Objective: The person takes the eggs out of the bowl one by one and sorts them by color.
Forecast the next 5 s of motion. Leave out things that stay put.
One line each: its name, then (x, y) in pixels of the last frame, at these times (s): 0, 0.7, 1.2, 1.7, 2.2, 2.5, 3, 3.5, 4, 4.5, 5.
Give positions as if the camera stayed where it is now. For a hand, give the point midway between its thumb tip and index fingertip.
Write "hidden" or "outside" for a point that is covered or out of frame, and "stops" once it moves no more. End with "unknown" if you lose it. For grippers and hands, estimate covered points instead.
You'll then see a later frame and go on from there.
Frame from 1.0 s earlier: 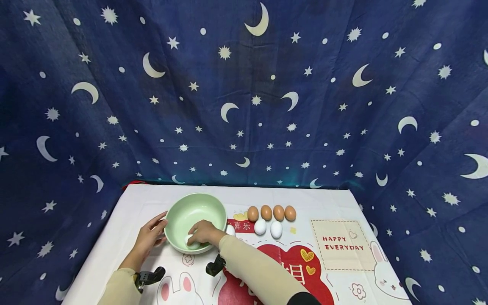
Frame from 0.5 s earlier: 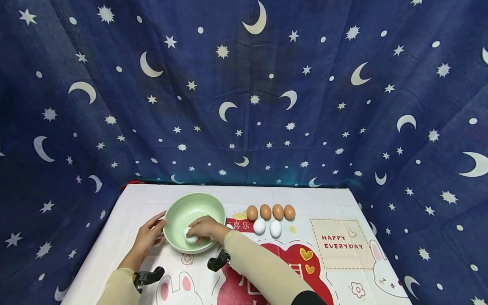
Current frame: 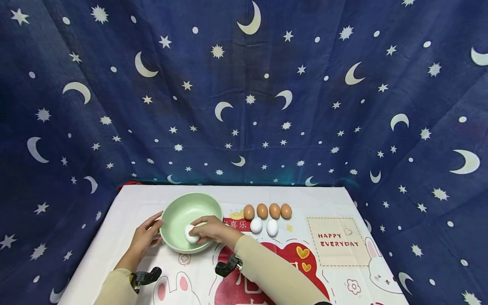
white egg: (191, 234) (212, 233) (245, 231) (282, 228) stops
right hand: (190, 233) (211, 231) (247, 227) (284, 224) stops

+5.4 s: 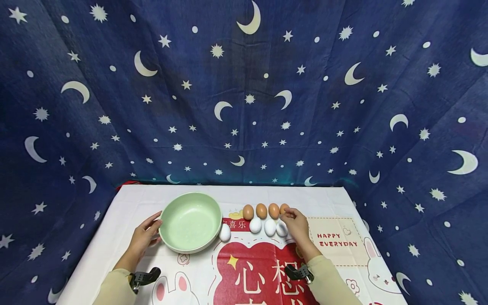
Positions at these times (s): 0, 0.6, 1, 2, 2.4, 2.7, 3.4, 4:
white egg: (225, 232) (225, 232) (225, 233) (228, 232) (243, 230) (261, 223) (295, 226) hidden
right hand: (283, 214) (237, 223) (227, 232) (227, 233) (243, 231) (264, 224) (298, 226) unknown

